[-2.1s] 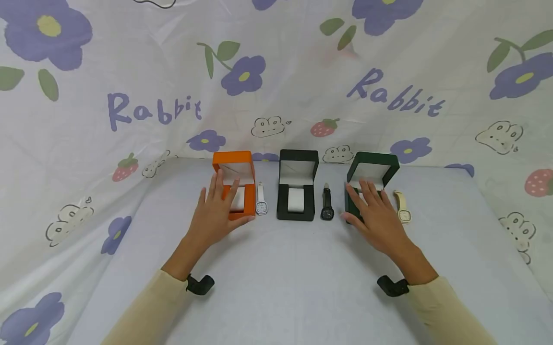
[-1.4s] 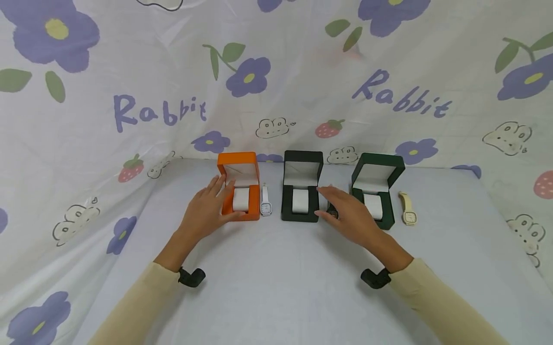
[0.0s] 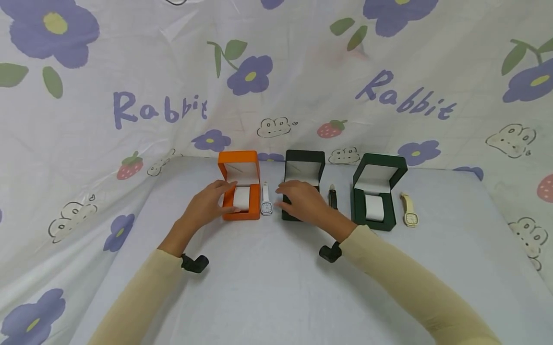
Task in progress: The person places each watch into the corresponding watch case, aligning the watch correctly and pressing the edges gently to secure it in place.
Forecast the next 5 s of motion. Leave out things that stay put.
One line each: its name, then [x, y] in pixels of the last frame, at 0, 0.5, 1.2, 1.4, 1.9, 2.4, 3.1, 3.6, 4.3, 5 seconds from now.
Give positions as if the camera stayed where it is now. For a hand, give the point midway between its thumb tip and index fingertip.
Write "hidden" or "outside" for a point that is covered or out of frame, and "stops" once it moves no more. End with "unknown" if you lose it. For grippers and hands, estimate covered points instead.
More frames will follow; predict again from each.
white wristwatch: [266, 206] [266, 206] [266, 206] [265, 207] [264, 205] [266, 203] [268, 202] [278, 199] [288, 199] [292, 201]
white watch cushion: [242, 198] [242, 198] [242, 198] [242, 198] [242, 199] [242, 199] [241, 197] [241, 196] [262, 201] [281, 202]
left hand: [245, 195] [247, 196] [247, 198] [248, 198] [248, 198] [248, 197] [247, 197] [246, 194] [266, 198] [282, 198]
right hand: [280, 197] [274, 199] [273, 205] [273, 205] [270, 202] [269, 200] [271, 196] [281, 194] [292, 193] [296, 193]

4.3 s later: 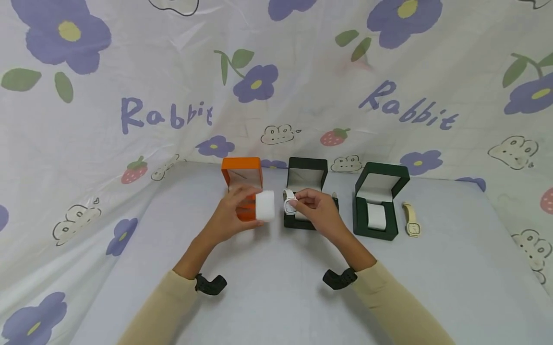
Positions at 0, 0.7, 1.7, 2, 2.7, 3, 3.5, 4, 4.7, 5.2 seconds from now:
white wristwatch: [290, 205] [295, 206] [297, 207] [298, 206] [299, 210] [302, 211] [303, 213] stops
white watch cushion: [264, 206] [283, 207] [287, 207] [288, 207] [291, 209] [292, 210] [294, 212] [295, 215] stops
left hand: [268, 204] [285, 204] [289, 204] [289, 203] [290, 206] [293, 207] [294, 208] [296, 211] stops
right hand: [294, 199] [298, 199] [301, 199] [301, 199] [305, 206] [305, 208] [306, 210] [308, 213] stops

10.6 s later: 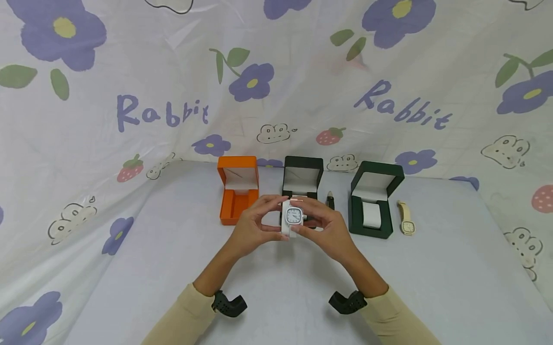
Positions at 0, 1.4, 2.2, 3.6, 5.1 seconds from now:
white wristwatch: [294, 217] [280, 213] [257, 197] [242, 194] [240, 197]
white watch cushion: [291, 218] [279, 215] [257, 201] [241, 198] [240, 202]
left hand: [291, 212] [280, 210] [259, 198] [245, 194] [244, 198]
right hand: [295, 210] [288, 211] [268, 198] [253, 195] [252, 198]

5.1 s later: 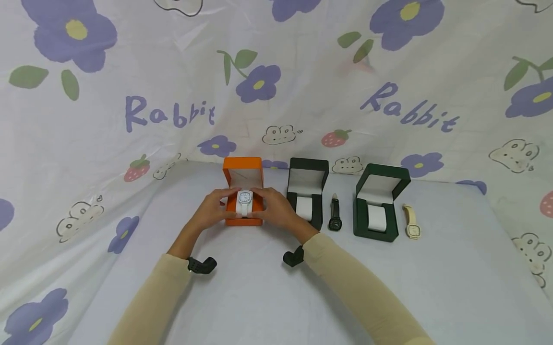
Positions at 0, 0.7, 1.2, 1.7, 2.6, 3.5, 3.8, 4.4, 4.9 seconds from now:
right hand: [256, 199] [255, 200] [261, 189] [266, 169] [261, 169] [257, 178] [257, 183] [257, 188] [257, 192]

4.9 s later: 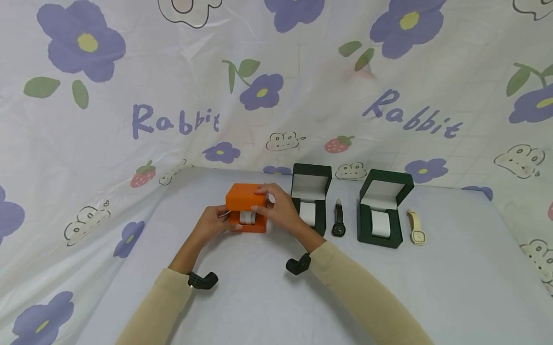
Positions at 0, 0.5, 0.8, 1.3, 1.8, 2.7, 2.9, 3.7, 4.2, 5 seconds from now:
left hand: [247, 212] [247, 213] [247, 213] [247, 213] [245, 213] [241, 203] [242, 204] [267, 204] [280, 205] [300, 206]
right hand: [260, 198] [260, 202] [260, 205] [260, 208] [261, 210] [266, 209] [274, 210] [304, 210] [319, 210] [340, 205]

